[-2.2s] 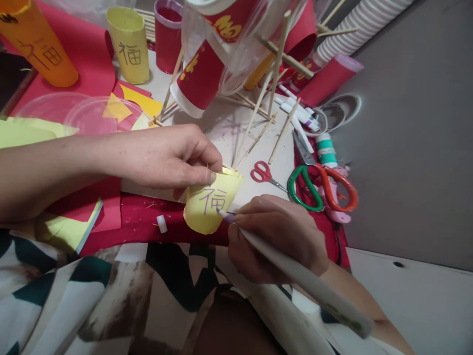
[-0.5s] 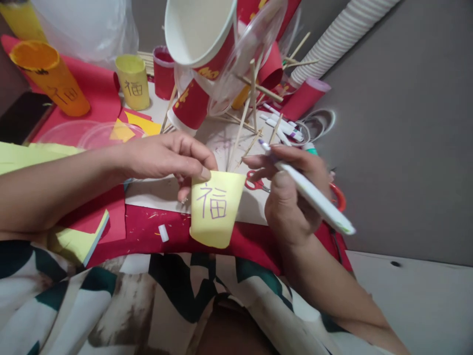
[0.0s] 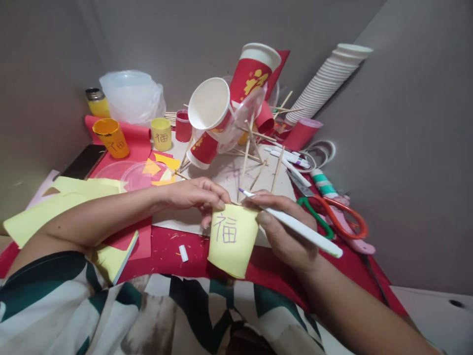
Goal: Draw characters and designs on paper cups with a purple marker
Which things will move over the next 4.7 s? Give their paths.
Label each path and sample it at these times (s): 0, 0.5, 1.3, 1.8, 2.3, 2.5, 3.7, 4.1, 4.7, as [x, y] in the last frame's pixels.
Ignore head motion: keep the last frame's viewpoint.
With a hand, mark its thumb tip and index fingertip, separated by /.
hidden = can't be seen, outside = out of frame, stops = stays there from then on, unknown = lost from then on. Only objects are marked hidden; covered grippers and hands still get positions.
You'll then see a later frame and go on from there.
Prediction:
yellow paper cup: [233, 240] [249, 213] [251, 211] [235, 194] [233, 221] [242, 216] [252, 193] [248, 192] [240, 196]
white marker with purple tip: [292, 224] [309, 212] [298, 220] [389, 210] [354, 228] [310, 241] [324, 201] [315, 206] [316, 202]
left hand: [226, 214]/[228, 217] [233, 183]/[236, 173] [256, 227]/[252, 208] [246, 225]/[242, 186] [218, 218]/[228, 204] [221, 224]/[239, 197] [242, 220]/[244, 202] [246, 214]/[244, 207] [244, 219]/[243, 204]
right hand: [254, 215]/[248, 202] [275, 199]/[272, 183] [268, 205]/[264, 187] [356, 194]/[355, 160] [295, 227]/[314, 196] [256, 229]/[271, 231] [287, 186]/[300, 165] [275, 192]/[289, 171] [284, 194]/[295, 168]

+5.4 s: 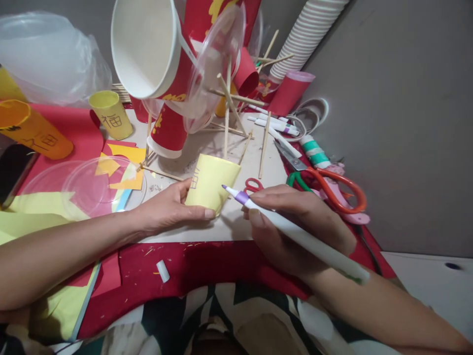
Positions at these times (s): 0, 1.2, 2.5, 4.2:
white marker with purple tip: [294, 233] [279, 223] [280, 221] [287, 209]
left hand: [225, 217]/[219, 195] [227, 214]/[222, 192] [228, 213]/[224, 191] [217, 240]/[216, 199]
right hand: [246, 210]/[248, 203] [240, 201]/[239, 195] [244, 199]/[245, 198] [250, 189]/[247, 165]

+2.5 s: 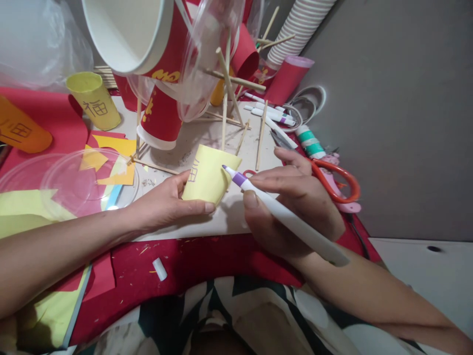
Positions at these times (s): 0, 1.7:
white marker with purple tip: [285, 216] [290, 201]
left hand: [227, 208]/[221, 184] [216, 237]/[213, 193]
right hand: [244, 192]/[247, 192] [251, 182]/[247, 156]

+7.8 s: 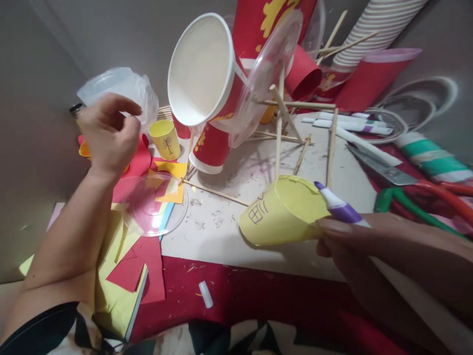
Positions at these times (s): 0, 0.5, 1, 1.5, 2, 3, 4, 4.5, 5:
yellow paper cup: hidden [272, 243] [263, 257] [247, 241] [246, 251] [246, 248] [237, 258] [240, 264] [243, 270]
white marker with purple tip: hidden hidden [384, 314] [400, 275] [452, 335] hidden outside hidden [401, 354]
left hand: [158, 131]/[163, 117] [263, 288]/[281, 261] [259, 268]/[261, 263] [251, 222]/[241, 227] [244, 226]/[252, 234] [242, 230]/[243, 232] [238, 241]/[248, 258] unknown

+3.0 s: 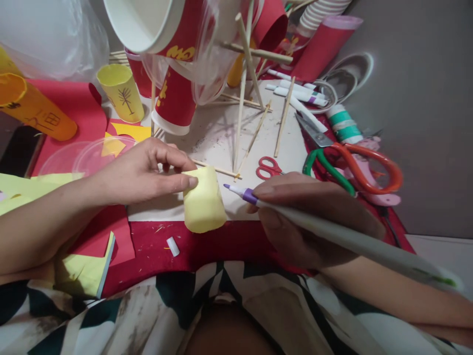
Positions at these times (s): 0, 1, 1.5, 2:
yellow paper cup: [204, 200] [196, 210] [198, 215] [201, 219]
white marker with purple tip: [344, 238] [315, 245] [307, 251] [295, 242]
left hand: [200, 186]/[202, 188] [197, 195]/[205, 208] unknown
right hand: [256, 209]/[248, 210] [234, 224]/[228, 213] [230, 223]/[226, 217] [226, 216]/[227, 212]

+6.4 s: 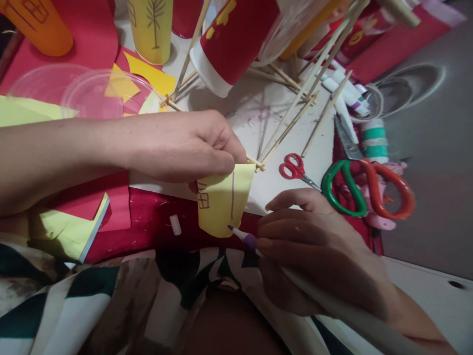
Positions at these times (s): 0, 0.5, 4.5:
white marker with purple tip: [343, 298] [331, 301] hidden
left hand: [229, 170]/[228, 195] [230, 169]/[223, 193] [234, 180]/[231, 191]

